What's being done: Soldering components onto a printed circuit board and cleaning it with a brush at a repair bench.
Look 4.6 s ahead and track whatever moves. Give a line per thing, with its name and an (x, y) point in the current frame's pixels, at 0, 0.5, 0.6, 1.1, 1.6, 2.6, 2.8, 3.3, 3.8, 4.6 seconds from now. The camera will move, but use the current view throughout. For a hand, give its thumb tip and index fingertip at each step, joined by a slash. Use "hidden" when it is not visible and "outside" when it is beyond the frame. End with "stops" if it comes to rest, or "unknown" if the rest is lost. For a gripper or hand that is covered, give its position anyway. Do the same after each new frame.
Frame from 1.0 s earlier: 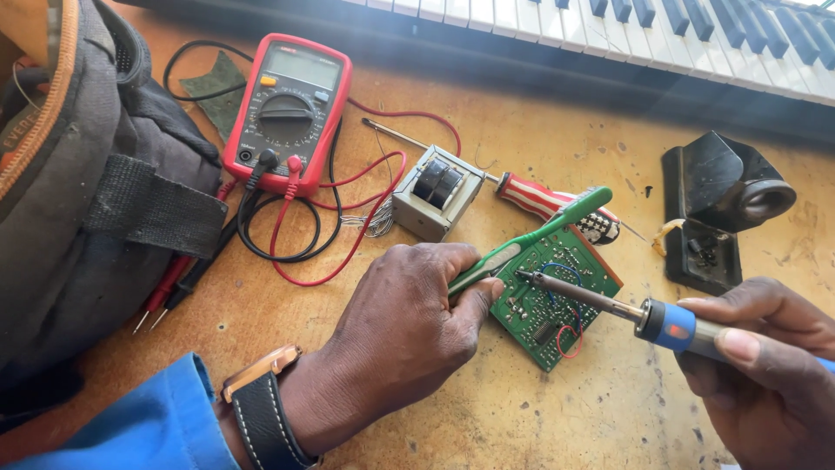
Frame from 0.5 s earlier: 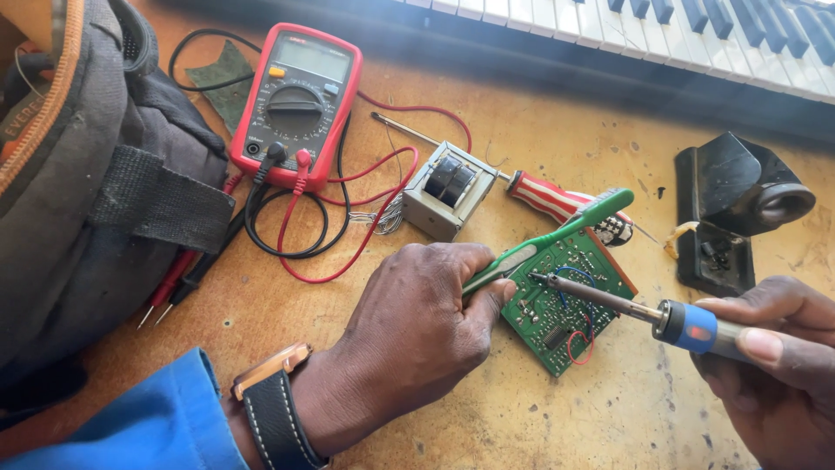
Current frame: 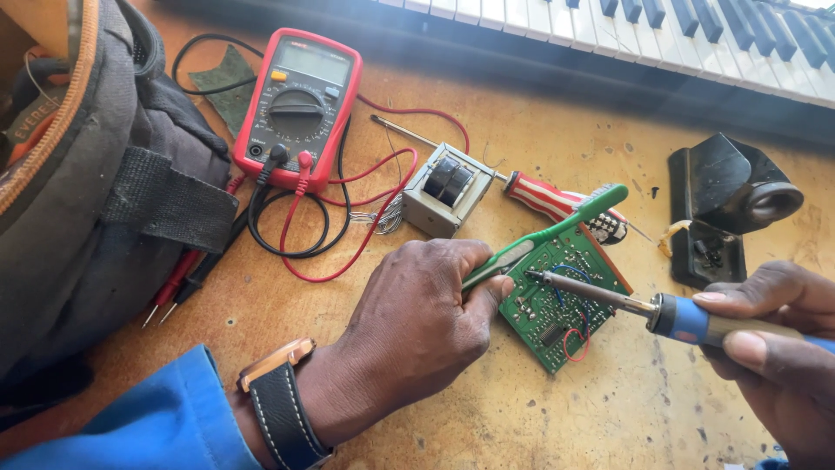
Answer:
green toothbrush: (532, 242) (530, 240) (515, 238) (508, 267) (514, 248) (501, 255) (490, 288) (453, 292) (392, 298) (574, 134)
blue-handled soldering iron: (705, 325) (707, 338) (704, 341) (731, 363) (725, 363) (712, 367) (713, 367) (727, 380) (741, 387) outside
green circuit board: (562, 295) (562, 297) (563, 287) (573, 292) (564, 284) (561, 278) stops
left hand: (506, 282)/(465, 307) (504, 281)/(467, 305) (513, 275)/(478, 281) (486, 284)/(468, 305) (509, 284)/(482, 302) (486, 265)/(465, 301) (480, 292)/(457, 330) (438, 298)/(405, 348) (370, 323)/(343, 352) (529, 146)/(554, 146)
right hand: (734, 346)/(715, 313) (733, 361)/(713, 324) (722, 365)/(706, 321) (724, 375)/(693, 333) (718, 372)/(683, 335) (691, 374)/(672, 341) (690, 375)/(676, 343) (692, 382)/(678, 357) (705, 391)/(682, 352) outside

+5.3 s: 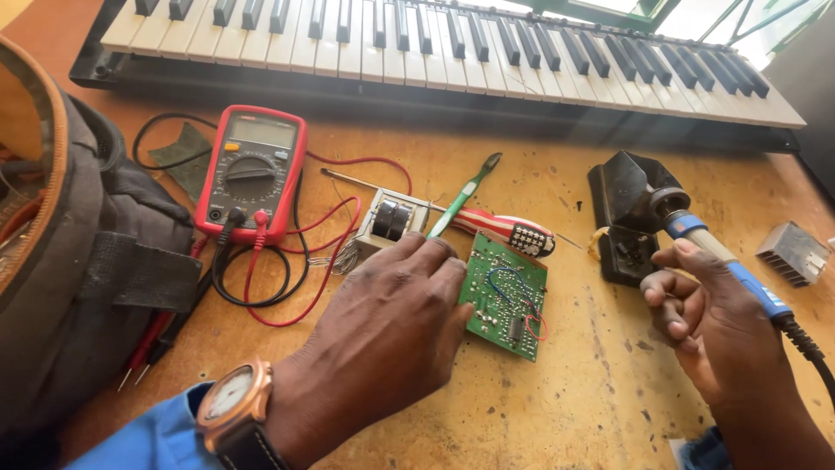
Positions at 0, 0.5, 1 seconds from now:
blue-handled soldering iron: (698, 239) (683, 252) (683, 252)
green circuit board: (502, 296) (524, 303) (528, 294)
left hand: (474, 309)/(453, 301) (479, 336)/(463, 310) (471, 321)/(459, 289)
right hand: (683, 245)/(665, 258) (572, 294)/(568, 259) (586, 295)/(576, 281)

